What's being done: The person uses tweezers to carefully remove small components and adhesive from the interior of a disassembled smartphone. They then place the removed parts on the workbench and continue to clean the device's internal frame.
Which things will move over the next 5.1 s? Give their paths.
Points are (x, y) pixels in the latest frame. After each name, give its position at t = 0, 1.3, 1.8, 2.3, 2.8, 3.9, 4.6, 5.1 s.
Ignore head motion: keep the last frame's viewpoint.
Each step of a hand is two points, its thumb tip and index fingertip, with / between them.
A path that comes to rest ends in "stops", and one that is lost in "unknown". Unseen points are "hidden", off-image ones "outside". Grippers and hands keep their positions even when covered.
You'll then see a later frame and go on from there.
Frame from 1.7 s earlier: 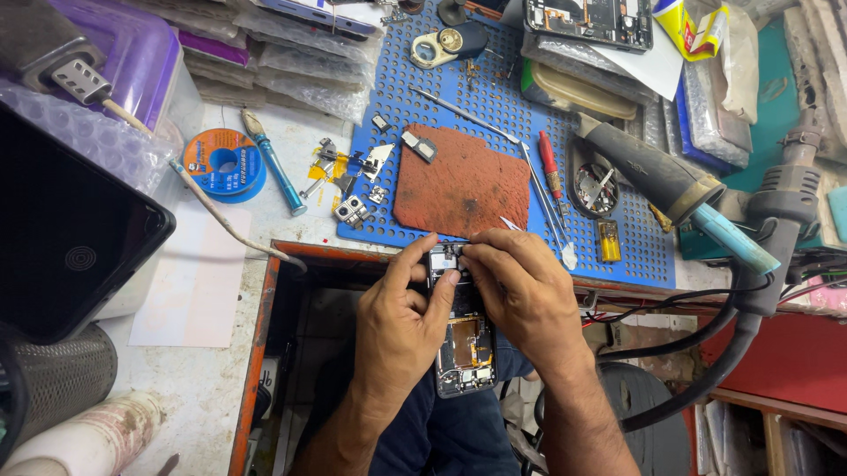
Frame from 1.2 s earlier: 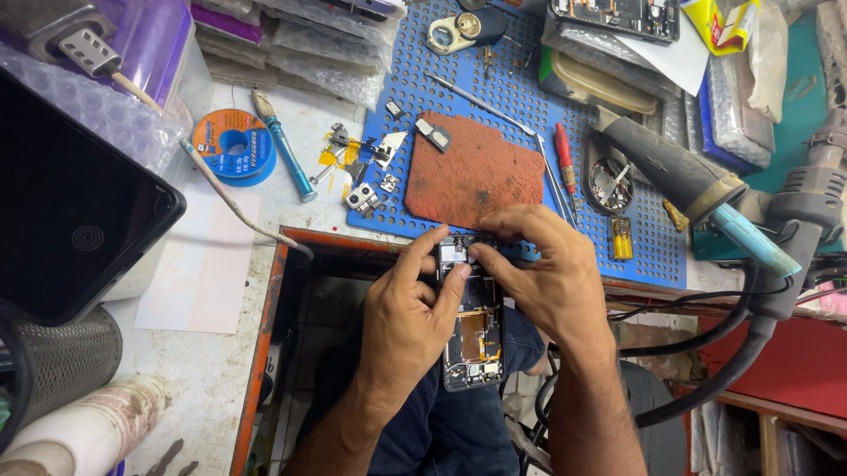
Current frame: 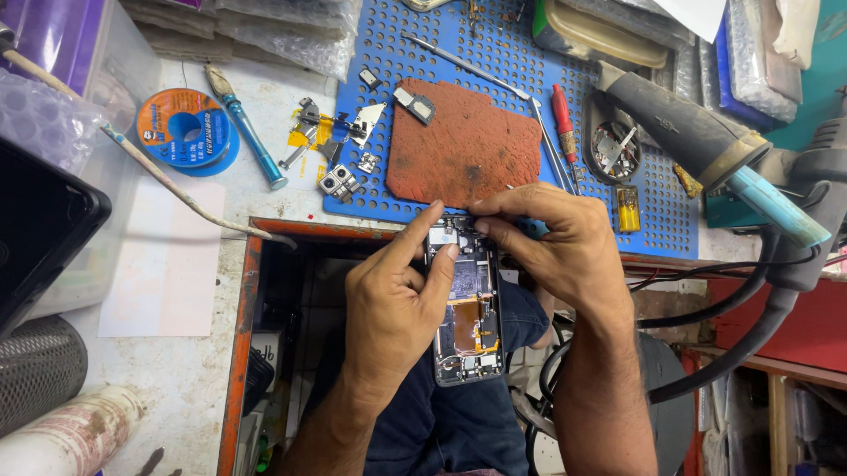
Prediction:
metal tweezers: (553, 152) (553, 152) (553, 152) (553, 152) (553, 152) (561, 143) (568, 234) (557, 235)
right hand: (481, 228)/(481, 204) (478, 215)/(475, 199) (474, 218)/(474, 203) (508, 221)/(500, 193) (531, 205)/(522, 185) (574, 161)/(581, 143) (521, 235)/(557, 219) (507, 234)/(538, 219)

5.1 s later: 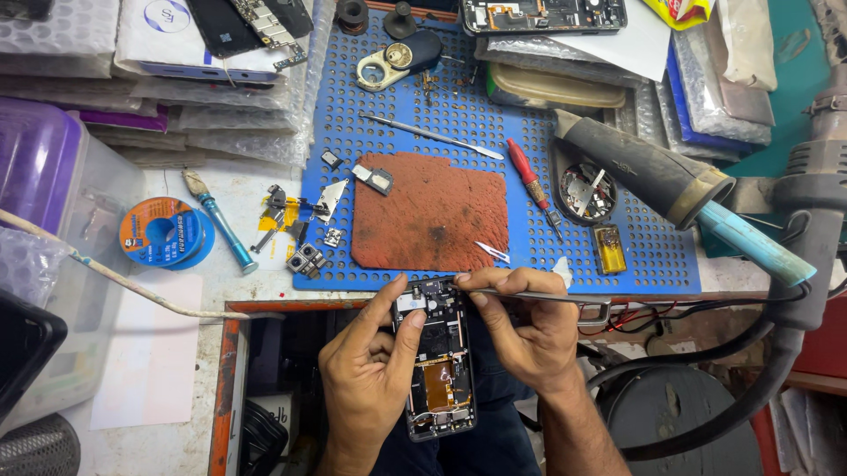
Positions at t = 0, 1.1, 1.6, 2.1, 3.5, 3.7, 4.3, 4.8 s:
disassembled smartphone: (434, 357) (437, 354) (439, 353) (438, 353) (439, 354) (439, 353) (448, 359) (428, 377)
metal tweezers: (527, 295) (525, 302) (526, 300) (524, 308) (530, 309) (525, 313) (523, 306) (518, 301)
left hand: (419, 319)/(399, 276) (424, 315)/(427, 284) (425, 319)/(430, 286) (425, 317)/(430, 285) (423, 315)/(425, 296) (423, 315)/(425, 299) (428, 317)/(426, 290) (415, 328)/(413, 291)

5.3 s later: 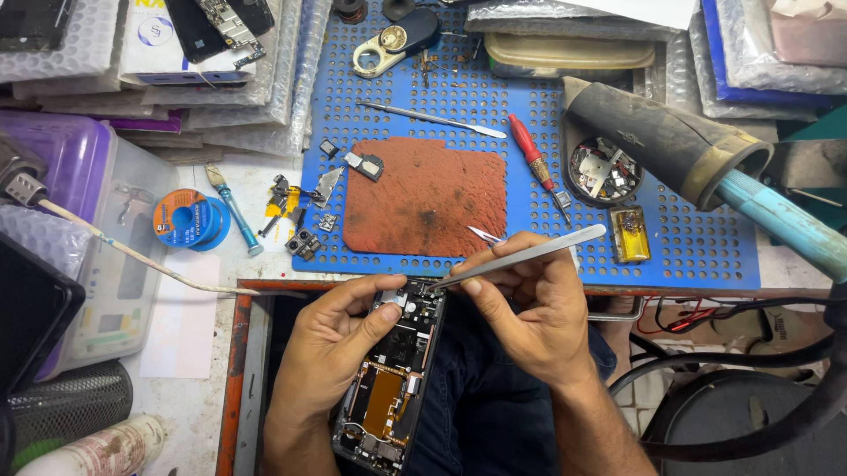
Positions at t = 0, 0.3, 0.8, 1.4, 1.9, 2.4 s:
metal tweezers: (519, 257) (504, 260) (508, 261) (506, 266) (509, 268) (508, 272)
right hand: (474, 288)/(502, 246) (469, 288)/(503, 244) (462, 291)/(492, 249) (461, 288)/(492, 254) (462, 290)/(493, 256) (462, 292)/(488, 260)

